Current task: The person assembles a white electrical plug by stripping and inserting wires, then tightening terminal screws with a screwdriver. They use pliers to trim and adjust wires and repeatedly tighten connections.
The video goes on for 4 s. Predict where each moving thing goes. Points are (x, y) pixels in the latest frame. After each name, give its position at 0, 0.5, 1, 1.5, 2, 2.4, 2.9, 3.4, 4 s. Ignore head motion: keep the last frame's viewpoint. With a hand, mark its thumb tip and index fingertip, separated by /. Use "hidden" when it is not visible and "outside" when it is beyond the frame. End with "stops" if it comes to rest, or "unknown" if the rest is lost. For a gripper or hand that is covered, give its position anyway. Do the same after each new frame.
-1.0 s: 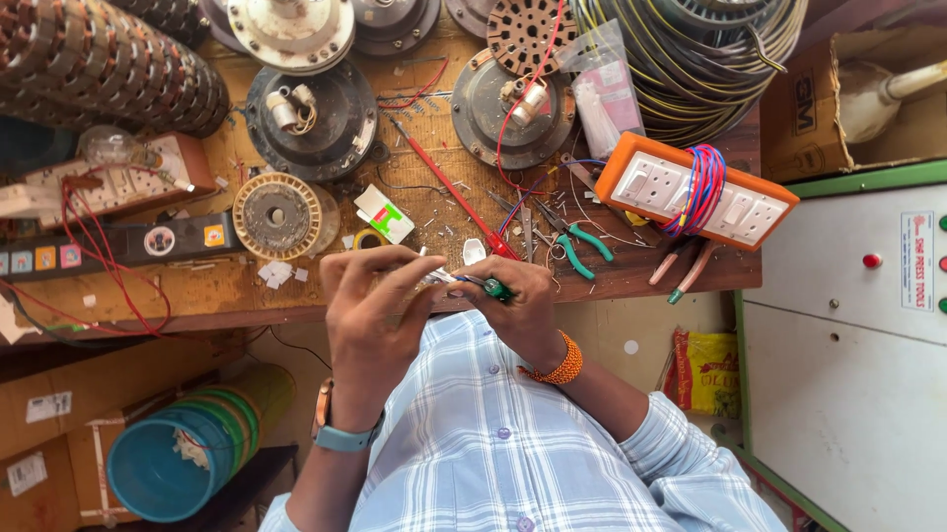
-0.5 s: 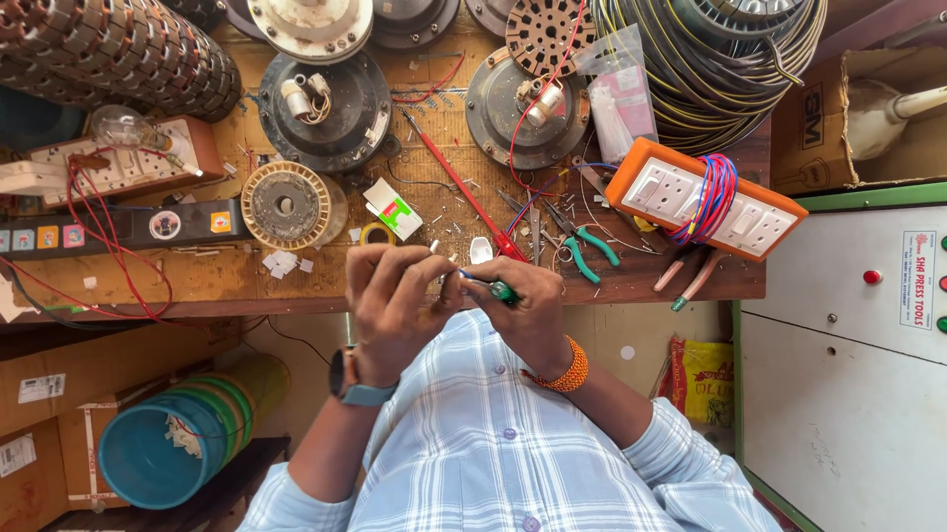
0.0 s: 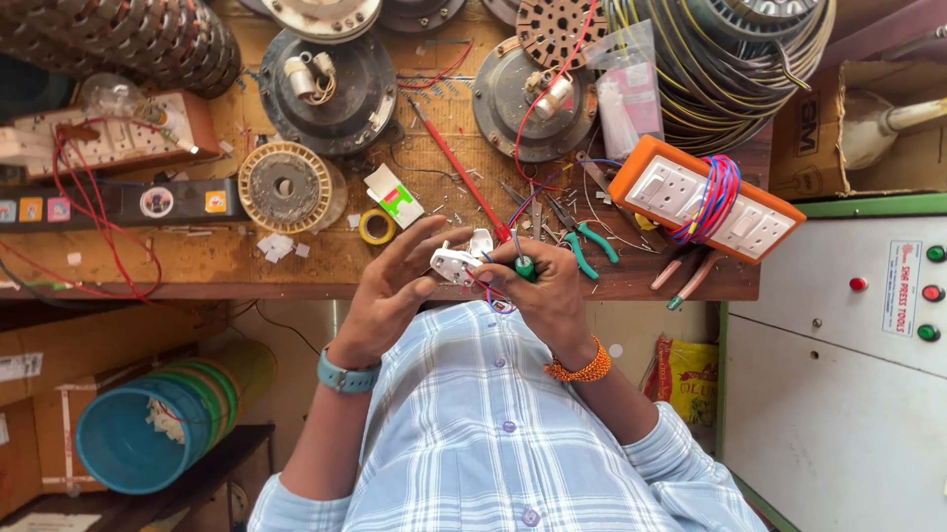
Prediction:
white electrical plug: (457, 263) (422, 247) (415, 259) (412, 265) (414, 261) (410, 260) stops
green-handled screwdriver: (522, 260) (557, 240) (494, 291) (464, 299) (459, 309) (446, 312) (440, 302) (441, 295) (458, 301)
red and blue wire pair: (488, 290) (475, 278) (441, 274) (429, 274) (427, 270) (420, 271) (416, 264) (420, 255) (424, 257)
left hand: (429, 283)/(446, 224) (412, 253)/(419, 225) (387, 255)/(406, 230) (393, 262)/(401, 239) (399, 262)/(400, 238) (396, 260)/(399, 235) (401, 248)/(399, 224) (399, 243)/(404, 222) (405, 273)/(398, 235)
right hand: (479, 270)/(483, 267) (511, 245)/(517, 239) (453, 281)/(459, 270) (434, 286)/(443, 268) (430, 287)/(439, 275) (425, 287)/(431, 275) (420, 276)/(429, 267) (428, 272)/(427, 249) (434, 273)/(433, 256)

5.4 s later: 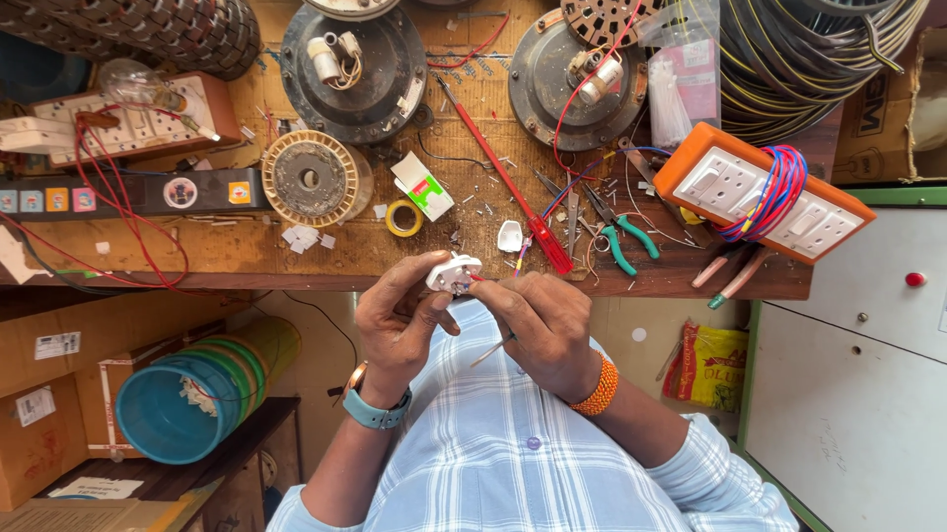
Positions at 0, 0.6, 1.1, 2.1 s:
white electrical plug: (453, 275) (446, 266) (447, 267) (432, 260)
green-handled screwdriver: (502, 344) (487, 334) (473, 331) (455, 326)
red and blue wire pair: (472, 281) (464, 273) (464, 272) (445, 266)
left hand: (448, 295)/(440, 255) (440, 285)/(433, 249) (438, 282)/(437, 249) (431, 278)/(418, 239)
right hand: (480, 299)/(478, 281) (473, 294)/(470, 276) (468, 292)/(465, 274) (464, 283)/(448, 262)

